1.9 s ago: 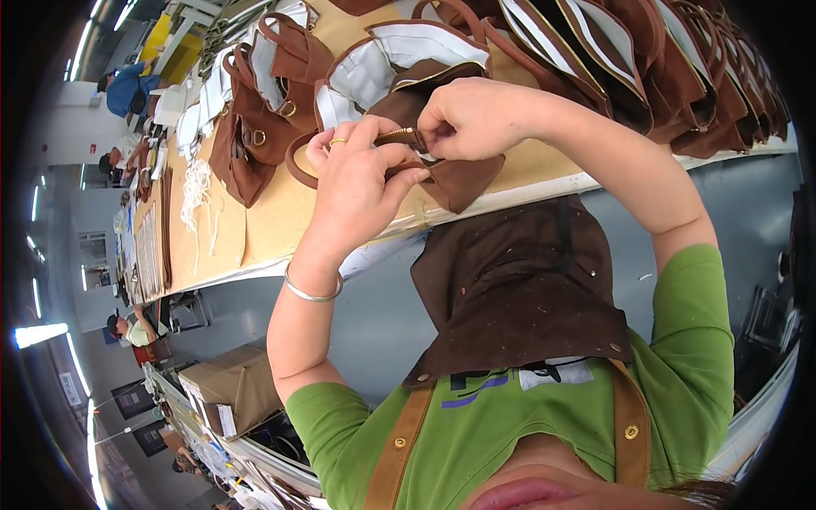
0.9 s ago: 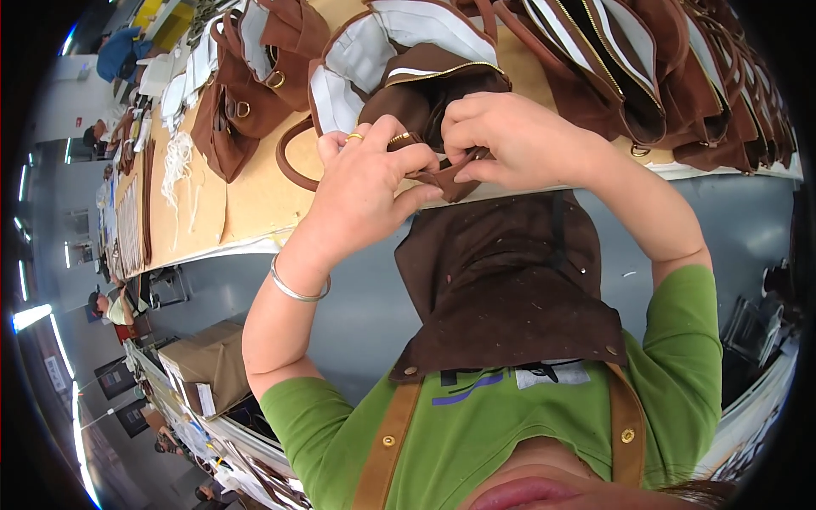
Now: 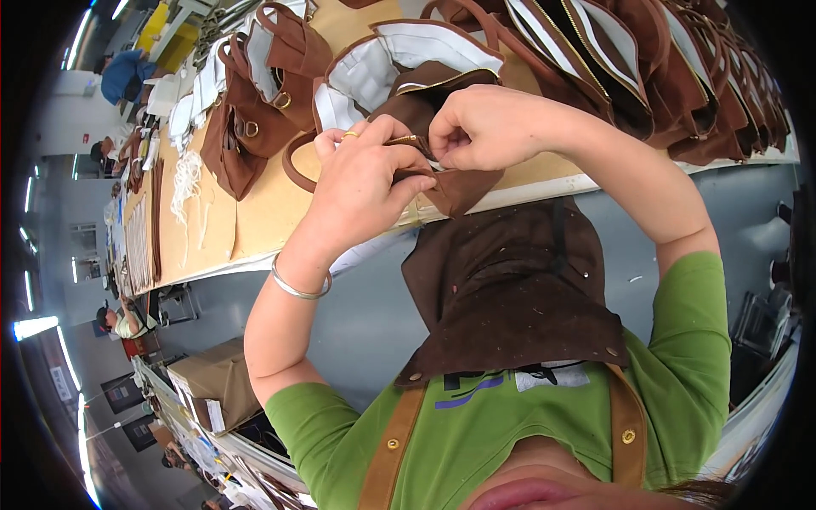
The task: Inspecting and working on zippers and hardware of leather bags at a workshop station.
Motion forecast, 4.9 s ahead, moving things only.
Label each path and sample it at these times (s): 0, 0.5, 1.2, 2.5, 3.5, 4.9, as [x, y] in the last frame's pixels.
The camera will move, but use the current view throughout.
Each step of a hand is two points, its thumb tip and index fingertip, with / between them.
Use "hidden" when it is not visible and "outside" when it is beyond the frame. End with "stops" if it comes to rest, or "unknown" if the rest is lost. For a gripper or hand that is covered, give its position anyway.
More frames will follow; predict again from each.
left hand: [424, 184]/[421, 177] [424, 179]/[418, 172] [423, 179]/[415, 171] [424, 167]/[417, 161] [420, 133]/[414, 133] [428, 154]/[421, 144]
right hand: [454, 165]/[456, 162] [450, 161]/[449, 157] [456, 164]/[449, 163] [451, 167]/[451, 159] [451, 141]/[456, 132] [439, 125]/[440, 134]

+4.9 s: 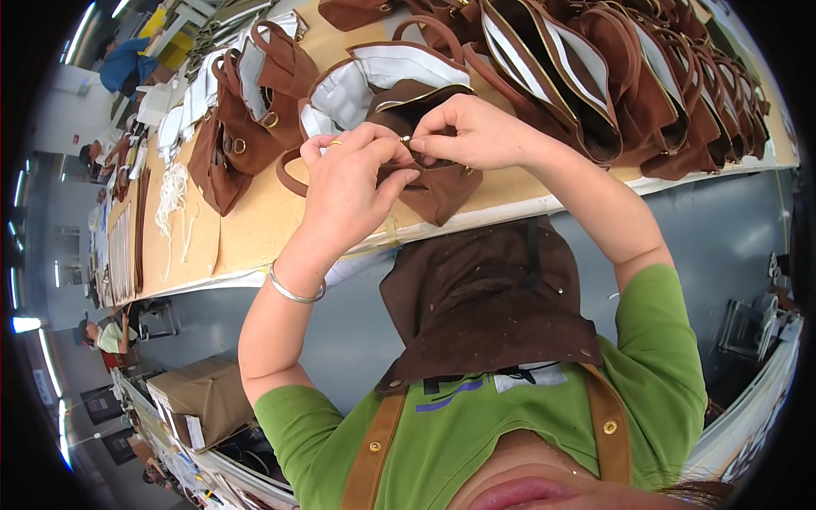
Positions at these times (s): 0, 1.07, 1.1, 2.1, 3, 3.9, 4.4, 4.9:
right hand: [417, 149]/[419, 158] [419, 155]/[429, 159] [420, 155]/[429, 159] [431, 160]/[432, 159] [440, 163]/[432, 164] stops

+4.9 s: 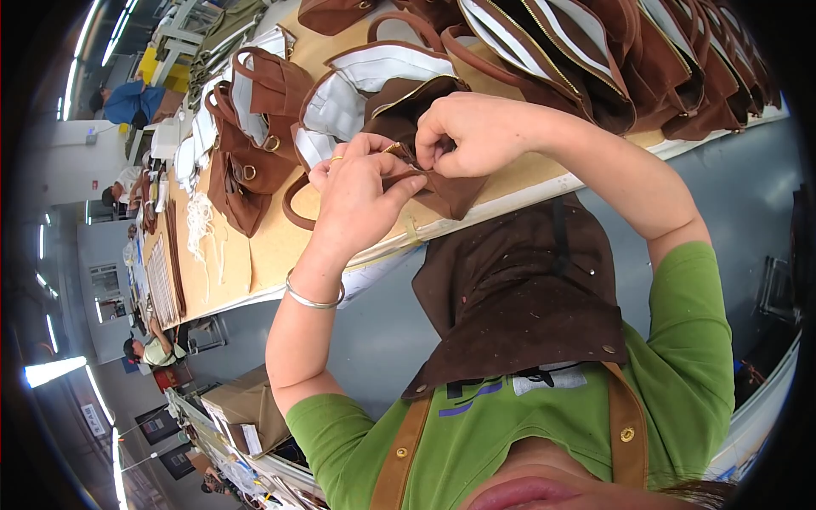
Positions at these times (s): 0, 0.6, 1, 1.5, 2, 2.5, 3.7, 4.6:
left hand: [416, 185]/[406, 178] [413, 181]/[404, 175] [411, 176]/[405, 172] [414, 175]/[408, 169] [409, 163]/[406, 158] [413, 157]/[404, 153] [417, 142]/[407, 143] [419, 150]/[419, 147]
right hand: [443, 168]/[440, 167] [439, 180]/[439, 169] [436, 177]/[436, 168] [434, 182]/[437, 168] [433, 175]/[441, 163] [427, 144]/[419, 140] [438, 137]/[431, 134] [445, 137]/[442, 144]

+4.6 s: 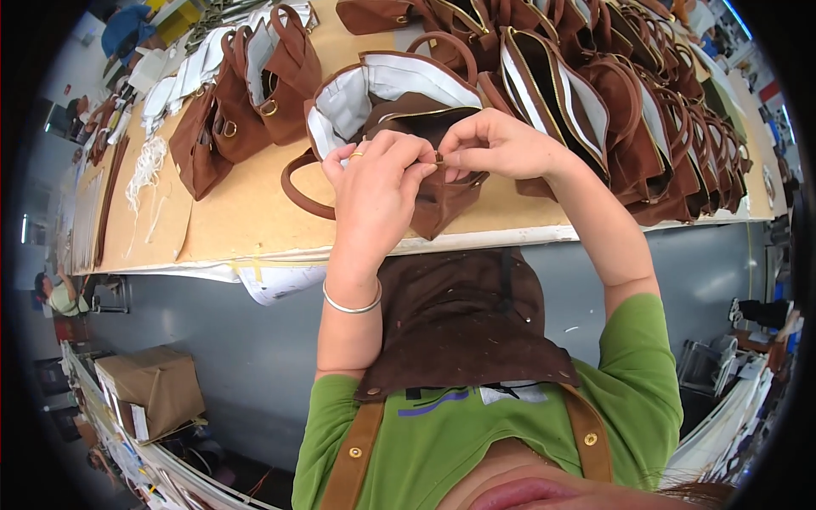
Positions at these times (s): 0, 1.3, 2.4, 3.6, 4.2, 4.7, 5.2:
left hand: [424, 165]/[426, 162] [427, 194]/[419, 189] [420, 169]/[418, 154] [416, 181]/[411, 180] stops
right hand: [449, 162]/[442, 167] [441, 185]/[435, 185] [438, 172]/[436, 179] [437, 169]/[432, 174] [434, 174]/[429, 180] stops

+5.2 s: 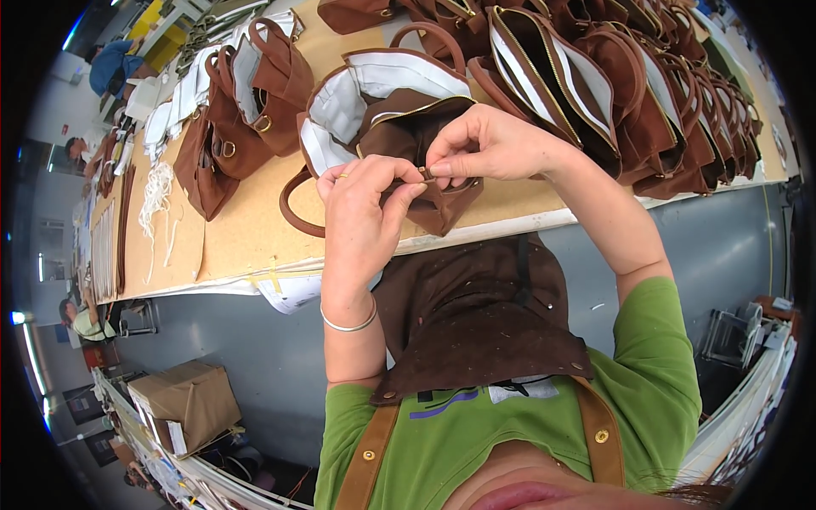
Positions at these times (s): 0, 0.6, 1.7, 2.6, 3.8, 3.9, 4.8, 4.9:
left hand: [416, 185]/[412, 183] [421, 179]/[411, 179] [424, 174]/[412, 177] [421, 172]/[413, 166] [413, 157]/[410, 160] [409, 150]/[404, 156] [419, 173]/[418, 171] [420, 177]/[418, 171]
right hand: [434, 173]/[431, 179] [436, 171]/[434, 172] [444, 173]/[437, 171] [444, 177]/[445, 174] [448, 183]/[446, 179] [453, 169]/[450, 165] [438, 197]/[445, 176] [439, 198]/[447, 181]

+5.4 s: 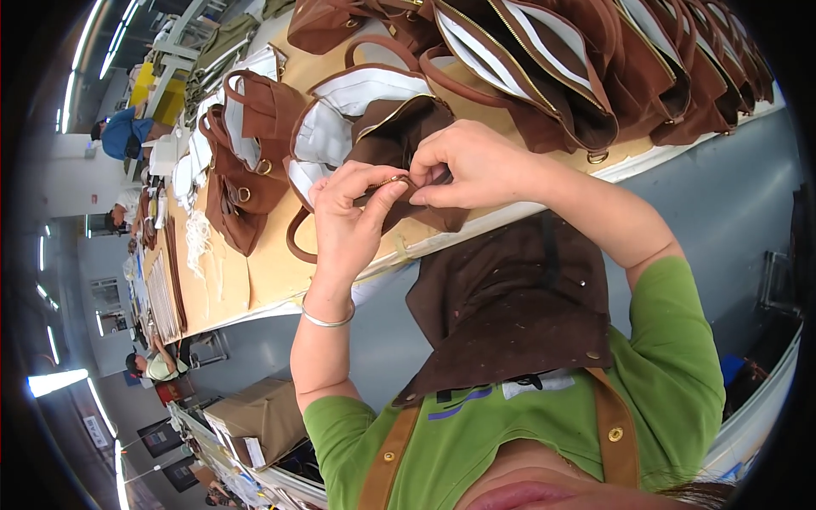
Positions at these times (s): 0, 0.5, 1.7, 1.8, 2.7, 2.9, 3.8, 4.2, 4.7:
brown leather handbag with zippered lining: [381, 147] [378, 149] [383, 151] [384, 150] [372, 161] [350, 173] [332, 198] [346, 237] [343, 236]
left hand: [404, 186]/[401, 180] [394, 189]/[392, 187] [402, 174]/[399, 168] [402, 172]/[398, 167] [402, 199]/[401, 196] [357, 221]/[351, 219] [348, 241]/[336, 222] [337, 263]/[333, 251] [338, 261]/[331, 242]
right hand: [421, 202]/[426, 188] [406, 204]/[412, 191] [417, 172]/[429, 171] [417, 171]/[429, 171] [477, 138]/[439, 138] [451, 160]/[421, 158] [396, 209]/[376, 190] [378, 239]/[377, 216] [372, 242]/[362, 217]

